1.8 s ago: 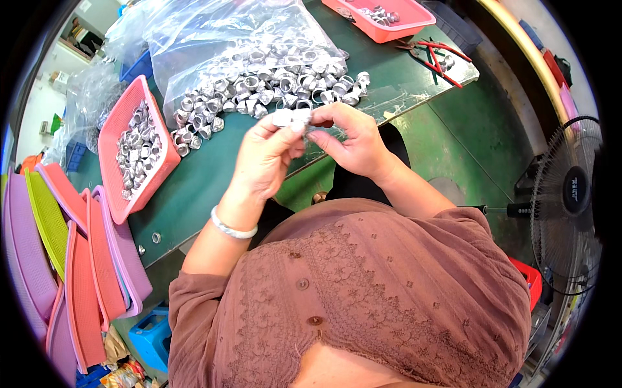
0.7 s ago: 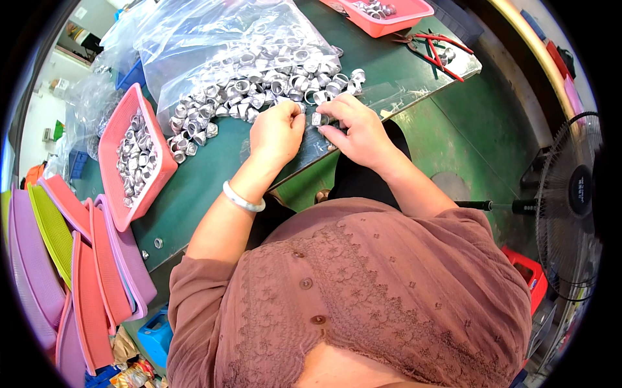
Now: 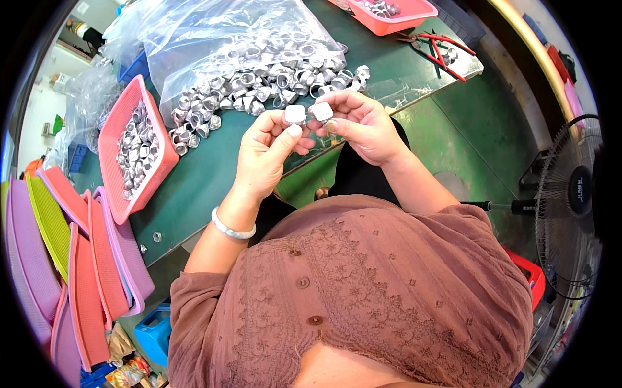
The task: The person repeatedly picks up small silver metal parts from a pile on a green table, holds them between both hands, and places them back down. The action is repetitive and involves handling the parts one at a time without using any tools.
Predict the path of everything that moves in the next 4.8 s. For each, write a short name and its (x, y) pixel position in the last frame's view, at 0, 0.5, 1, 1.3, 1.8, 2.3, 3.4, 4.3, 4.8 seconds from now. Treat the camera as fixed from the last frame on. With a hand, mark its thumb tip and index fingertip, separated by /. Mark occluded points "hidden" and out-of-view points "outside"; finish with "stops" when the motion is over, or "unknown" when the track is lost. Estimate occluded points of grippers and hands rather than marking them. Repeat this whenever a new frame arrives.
silver metal ring: (322, 112) (316, 122) (310, 121) (296, 132) hidden hidden hidden hidden hidden
silver metal ring: (294, 114) (288, 121) (289, 130) (276, 132) hidden hidden hidden hidden hidden
silver metal ring: hidden hidden hidden hidden (328, 93) (324, 95) (315, 101) (292, 121) hidden
silver metal ring: hidden hidden hidden hidden hidden hidden (293, 113) (279, 127) hidden
left hand: (296, 128)/(300, 119) (291, 133)/(298, 124) (297, 138)/(301, 129) (293, 136)/(296, 131) (132, 138)/(119, 136) (311, 79)/(299, 70) (284, 109)/(298, 109) (274, 131)/(296, 107) (125, 127)/(113, 118)
right hand: (331, 121)/(320, 104) (325, 133)/(315, 109) (320, 133)/(311, 110) (310, 141)/(301, 121) (330, 105)/(333, 86) (328, 99)/(334, 94) (319, 93)/(302, 94) (301, 113)/(291, 107) (359, 92)/(357, 76)

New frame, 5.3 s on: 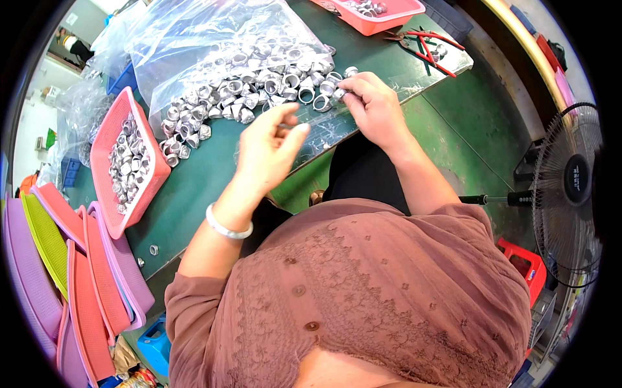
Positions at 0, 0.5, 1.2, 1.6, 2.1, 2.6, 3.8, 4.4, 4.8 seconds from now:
silver metal ring: (339, 94) (299, 116) (290, 127) (289, 129) (284, 135) hidden hidden hidden hidden
silver metal ring: (322, 103) (275, 117) (269, 131) (270, 135) (268, 152) hidden hidden hidden hidden
silver metal ring: hidden hidden hidden hidden hidden (328, 88) (315, 112) (296, 124) (285, 131)
silver metal ring: hidden hidden hidden hidden hidden (322, 102) (299, 111) (265, 131) (265, 135)
left hand: (304, 130)/(297, 110) (264, 115)/(278, 108) (260, 138)/(278, 127) (262, 137)/(279, 130) (265, 137)/(281, 137) (110, 146)/(102, 147) (299, 119)/(292, 118) (270, 138)/(270, 139) (275, 145)/(275, 131)
right hand: (346, 96)/(344, 87) (308, 115)/(302, 107) (299, 118)/(293, 111) (297, 120)/(291, 112) (290, 127)/(281, 123) (339, 85)/(336, 73) (325, 120)/(317, 92) (306, 136)/(309, 80) (296, 143)/(297, 88)

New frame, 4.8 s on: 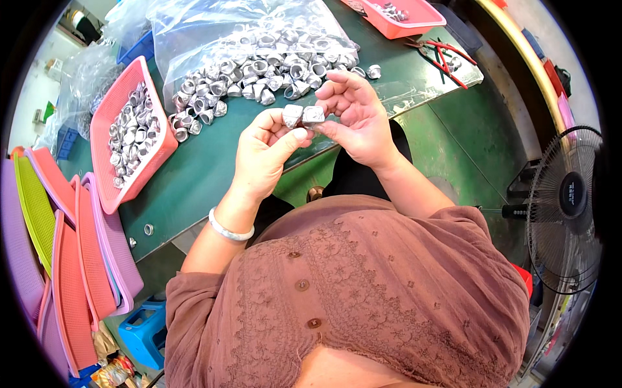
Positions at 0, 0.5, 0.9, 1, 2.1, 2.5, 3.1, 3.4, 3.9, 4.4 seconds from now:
silver metal ring: (313, 114) (291, 108) (290, 112) (290, 112) (308, 92) (389, 7) hidden hidden hidden hidden
silver metal ring: (293, 115) (289, 122) (287, 124) (287, 125) (270, 107) (166, 109) (237, 118) (259, 129) (255, 138) hidden
silver metal ring: (374, 72) (374, 72) (374, 72) (374, 72) (374, 72) (374, 72) (345, 85) (290, 117) (275, 133) hidden
left hand: (299, 128)/(299, 114) (290, 117)/(296, 112) (290, 119)/(295, 117) (290, 119)/(295, 118) (270, 116)/(277, 112) (164, 120)/(172, 115) (238, 132)/(245, 123) (269, 142)/(272, 133) (278, 148)/(274, 138) (126, 131)/(115, 130)
right hand: (320, 128)/(330, 74) (303, 137)/(305, 91) (305, 136)/(309, 89) (303, 137)/(305, 91) (318, 111)/(319, 66) (383, 12)/outside (355, 94)/(347, 91) (299, 135)/(291, 124) (284, 146)/(275, 134) (351, 81)/(356, 59)

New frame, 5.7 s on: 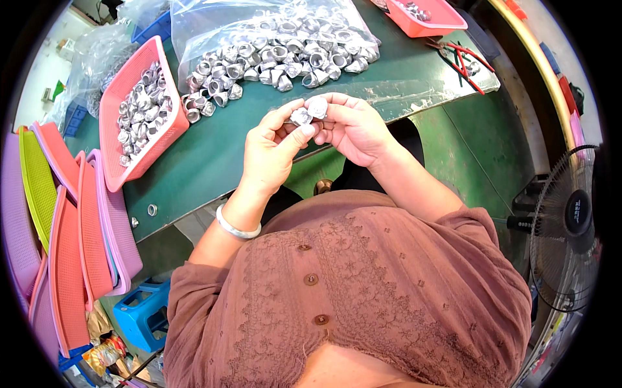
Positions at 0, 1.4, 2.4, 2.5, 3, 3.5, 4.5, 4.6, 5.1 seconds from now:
silver metal ring: (317, 108) (168, 81) hidden hidden hidden hidden hidden hidden hidden
silver metal ring: (301, 116) (160, 88) hidden hidden hidden hidden hidden hidden hidden
silver metal ring: hidden (311, 81) (309, 79) (303, 84) (288, 104) (283, 109) (286, 112) stops
silver metal ring: hidden hidden (332, 86) (327, 91) (308, 103) (303, 108) stops
left hand: (308, 128)/(303, 103) (172, 93)/(165, 84) (308, 92)/(309, 89) (303, 95)/(304, 91) (284, 107)/(297, 104) (278, 114)/(290, 106) (270, 112)/(292, 113) (270, 112)/(292, 113) (271, 112)/(285, 120)
right hand: (321, 102)/(311, 105) (325, 88)/(323, 75) (337, 89)/(331, 75) (332, 91)/(325, 79) (318, 107)/(306, 88) (315, 114)/(304, 87) (316, 112)/(312, 79) stops

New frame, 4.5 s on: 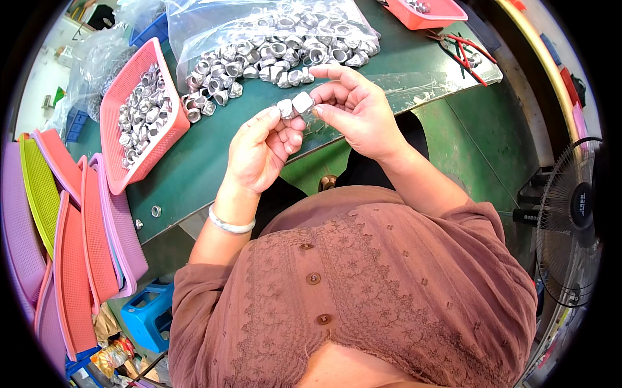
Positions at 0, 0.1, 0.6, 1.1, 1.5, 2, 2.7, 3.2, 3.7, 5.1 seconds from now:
silver metal ring: (287, 109) (287, 108) (289, 108) (288, 106) (287, 105) (274, 97) (292, 103) (303, 108) stops
silver metal ring: (302, 103) (302, 102) (303, 102) (304, 100) (303, 99) (299, 103) (306, 123) (311, 128) (310, 130) (301, 131)
left hand: (271, 109)/(293, 109) (271, 109)/(293, 109) (272, 109)/(287, 117) (276, 108)/(290, 113) (272, 107)/(289, 111) (273, 107)/(282, 100) (294, 116)/(302, 107) (300, 121)/(311, 110) (303, 125)/(309, 107) (290, 113)/(308, 114)

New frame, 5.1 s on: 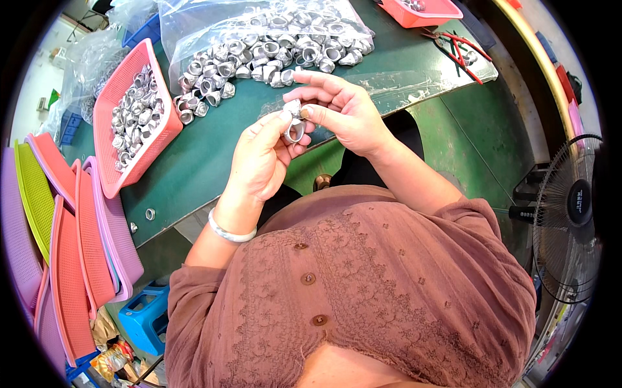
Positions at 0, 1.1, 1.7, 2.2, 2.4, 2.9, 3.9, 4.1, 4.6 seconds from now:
silver metal ring: (293, 109) (284, 113) (281, 113) (287, 110) (292, 108) (307, 101) (326, 97) (330, 98) (333, 94)
silver metal ring: (294, 131) (275, 132) (265, 130) (271, 124) (274, 122) (285, 112) (301, 103) stops
left hand: (283, 113)/(301, 114) (267, 109)/(285, 120) (261, 108)/(275, 121) (269, 98)/(282, 108) (271, 96)/(293, 98) (287, 84)/(311, 88) (311, 72)/(326, 85) (312, 76)/(332, 83) (311, 79)/(330, 90)
right hand: (308, 107)/(295, 77) (309, 115)/(297, 79) (302, 122)/(290, 83) (300, 120)/(292, 82) (303, 120)/(298, 80) (316, 115)/(316, 73) (333, 114)/(342, 65) (336, 112)/(342, 70) (335, 108)/(342, 67)

